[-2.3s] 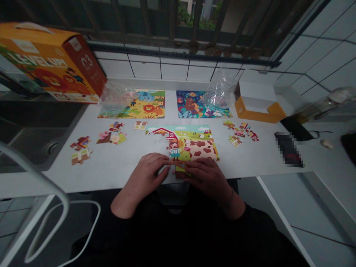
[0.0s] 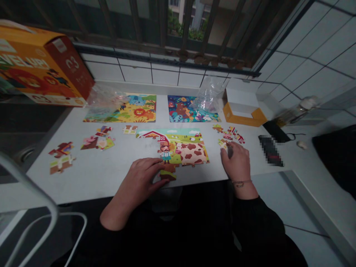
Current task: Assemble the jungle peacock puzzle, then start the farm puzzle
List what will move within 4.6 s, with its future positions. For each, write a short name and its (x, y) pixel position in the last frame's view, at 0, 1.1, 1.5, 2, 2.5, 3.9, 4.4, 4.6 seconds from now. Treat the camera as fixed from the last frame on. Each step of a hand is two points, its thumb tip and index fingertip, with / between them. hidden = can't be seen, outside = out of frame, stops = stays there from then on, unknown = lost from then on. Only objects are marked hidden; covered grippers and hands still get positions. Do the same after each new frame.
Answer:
green puzzle piece with fence end: (223, 143) (224, 143) (217, 151) (179, 171) (177, 172) (182, 172) stops
white fence puzzle piece: (130, 130) (130, 130) (130, 130) (130, 130) (130, 130) (130, 130) (145, 140) (152, 144)
green and orange puzzle piece: (219, 129) (219, 129) (219, 129) (219, 129) (219, 129) (214, 131) (219, 137) (225, 138)
left hand: (166, 179)/(168, 168) (167, 178)/(167, 166) (166, 177)/(168, 166) (167, 178)/(167, 166) (170, 185)/(176, 171) (175, 186)/(181, 174) (130, 138)/(136, 128) (129, 137)/(133, 129)
right hand: (223, 149)/(226, 144) (224, 145)/(225, 141) (218, 157)/(218, 149) (186, 177)/(180, 172) (186, 176)/(180, 173) (213, 140)/(213, 135) (219, 148)/(219, 140) (222, 148)/(223, 140)

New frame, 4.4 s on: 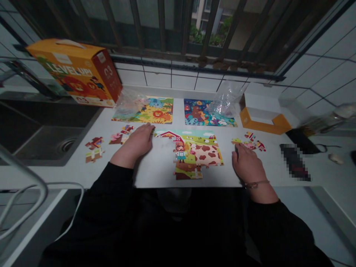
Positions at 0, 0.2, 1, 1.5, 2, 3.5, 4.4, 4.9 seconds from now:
white fence puzzle piece: (165, 140) (170, 144) (193, 162) (204, 171) (204, 172) (206, 172) stops
white fence corner puzzle piece: (94, 155) (94, 155) (94, 155) (94, 155) (94, 155) (94, 155) (94, 155) (101, 155)
pig in mud puzzle piece: (116, 138) (116, 138) (116, 138) (116, 138) (116, 138) (116, 138) (131, 146) (134, 148)
left hand: (149, 137)/(154, 128) (148, 135)/(152, 128) (189, 169)/(193, 158) (195, 179)/(197, 168) (196, 181)/(201, 171) (174, 165)/(179, 159) (133, 157)/(133, 149) (104, 158)/(94, 151)
right hand: (234, 153)/(235, 145) (238, 153)/(239, 145) (200, 174)/(198, 162) (213, 177)/(209, 169) (215, 177)/(210, 172) (210, 172)/(210, 176) stops

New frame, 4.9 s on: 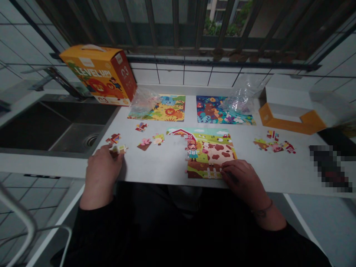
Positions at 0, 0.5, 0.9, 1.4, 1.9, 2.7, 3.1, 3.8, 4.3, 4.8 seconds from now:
white fence corner puzzle piece: (119, 150) (135, 158) (146, 164) (151, 162) (213, 179) (241, 170) (239, 171) stops
left hand: (121, 153)/(113, 146) (131, 163)/(130, 157) (139, 157)/(142, 154) (150, 167)/(147, 159) (202, 180)/(202, 176) (216, 183)/(221, 175) stops
right hand: (223, 172)/(223, 174) (223, 172)/(223, 174) (223, 173)/(223, 174) (237, 171)/(235, 168) (220, 185)/(218, 175) (239, 168)/(237, 163) (234, 167)/(236, 165) (232, 168)/(232, 167) (266, 154)/(269, 151) (273, 150)/(277, 150)

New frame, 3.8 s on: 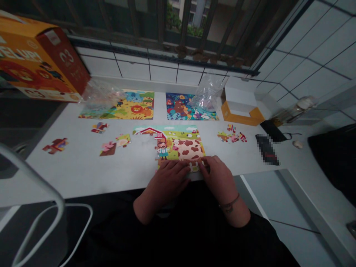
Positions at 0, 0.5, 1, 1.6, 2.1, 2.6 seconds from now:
pink and red puzzle piece: (235, 138) (235, 138) (236, 139) (203, 153) (194, 158) (194, 156)
yellow-green animal puzzle piece: (123, 140) (123, 140) (123, 140) (123, 140) (123, 140) (133, 153)
left hand: (186, 180)/(191, 170) (185, 179)/(190, 171) (186, 180)/(190, 172) (186, 182)/(189, 176) (139, 151)/(141, 149) (122, 157)/(136, 150)
right hand: (200, 163)/(201, 162) (227, 146)/(229, 143) (232, 142)/(235, 142) (204, 157)/(206, 147) (195, 161)/(192, 152) (194, 161)/(193, 152)

